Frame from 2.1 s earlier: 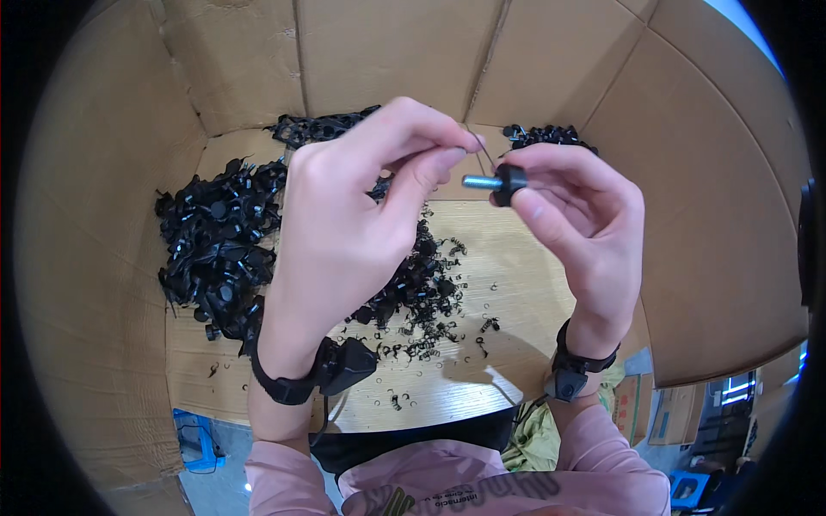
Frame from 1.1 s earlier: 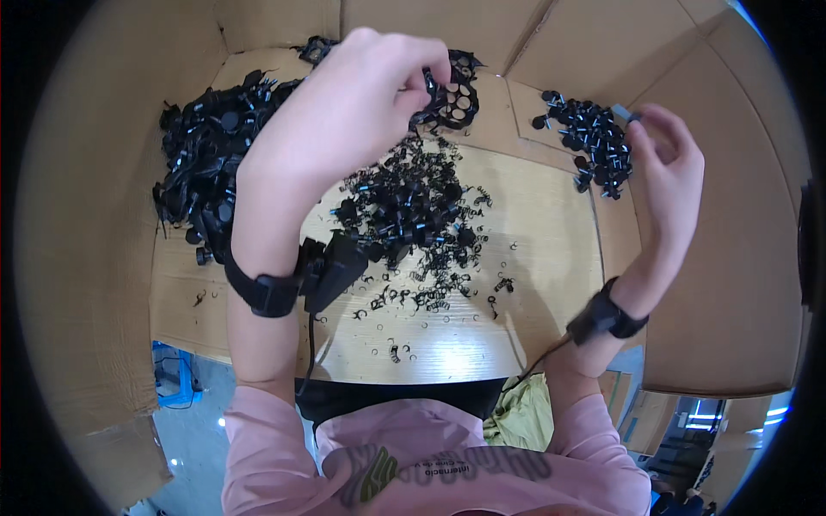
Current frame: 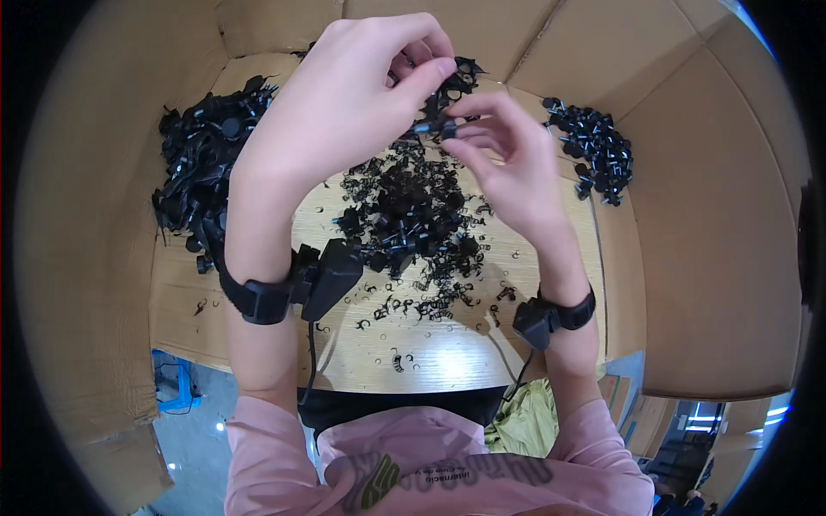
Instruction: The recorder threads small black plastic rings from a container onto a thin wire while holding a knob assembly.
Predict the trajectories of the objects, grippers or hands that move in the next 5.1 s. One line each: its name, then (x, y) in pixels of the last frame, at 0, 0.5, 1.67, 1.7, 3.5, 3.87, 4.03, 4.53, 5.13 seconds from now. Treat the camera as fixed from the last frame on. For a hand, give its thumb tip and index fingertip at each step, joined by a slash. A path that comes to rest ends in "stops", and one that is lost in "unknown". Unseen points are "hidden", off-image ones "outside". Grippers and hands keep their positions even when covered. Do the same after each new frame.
black knob with threaded bolt: (443, 128) (573, 111) (585, 142) (584, 142) (597, 146) (621, 134) (563, 157) (598, 146) (650, 121)
thin black rubber strand with ring: hidden hidden hidden hidden hidden (568, 127) (535, 101) (497, 58) (462, 26)
left hand: (446, 70)/(449, 55) (534, 126)/(539, 91) (555, 141)/(551, 118) (554, 140)/(550, 117) (560, 136)/(563, 88) (541, 135)/(556, 74) (521, 74)/(508, 12) (546, 141)/(569, 103) outside
right hand: (452, 146)/(455, 116) (573, 149)/(608, 111) (579, 178)/(606, 112) (579, 179)/(605, 112) (605, 177)/(621, 112) (617, 164)/(635, 107) (566, 190)/(575, 130) (605, 174)/(613, 120) (646, 140)/(661, 109)

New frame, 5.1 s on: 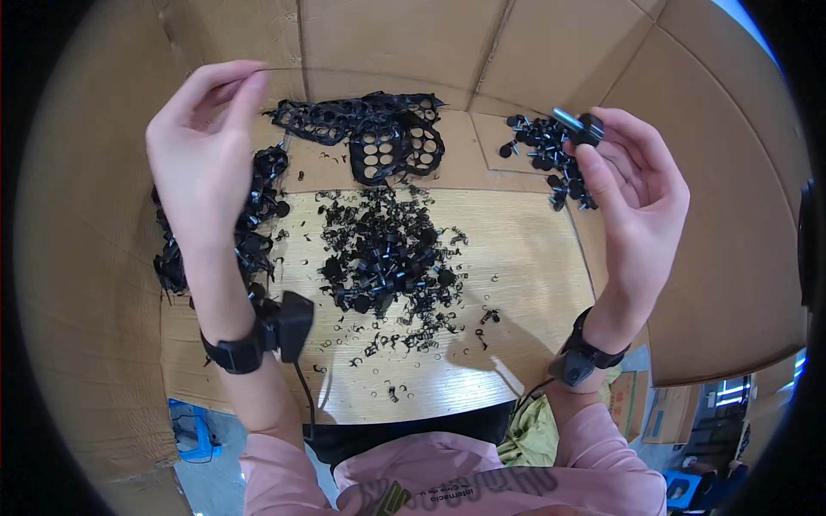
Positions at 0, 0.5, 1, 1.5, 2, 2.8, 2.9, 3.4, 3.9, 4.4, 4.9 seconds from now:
black knob with threaded bolt: (583, 129) (536, 158) (518, 192) (528, 162) (580, 140) hidden hidden hidden hidden hidden hidden
black knob with threaded bolt: hidden hidden hidden hidden hidden (424, 195) (436, 184) (510, 171) (529, 173) (532, 182) (527, 188)
thin black rubber strand with ring: (394, 81) (508, 177) (499, 151) (522, 178) hidden hidden hidden hidden hidden hidden hidden
left hand: (257, 79)/(256, 70) (492, 168)/(499, 140) (486, 144)/(493, 132) (503, 183)/(508, 163) (391, 160)/(387, 145) (394, 154)/(403, 130) (408, 149)/(408, 129) (466, 182)/(475, 139) (477, 185)/(486, 127) (482, 190)/(486, 152) (482, 194)/(482, 161)
right hand: (581, 150)/(595, 113) (546, 174)/(548, 127) (526, 211)/(534, 150) (527, 190)/(540, 142) (563, 169)/(565, 142) (435, 209)/(428, 191) (445, 204)/(440, 177) (501, 194)/(524, 126) (524, 214)/(545, 145) (525, 217)/(547, 187) (521, 229)/(536, 218)

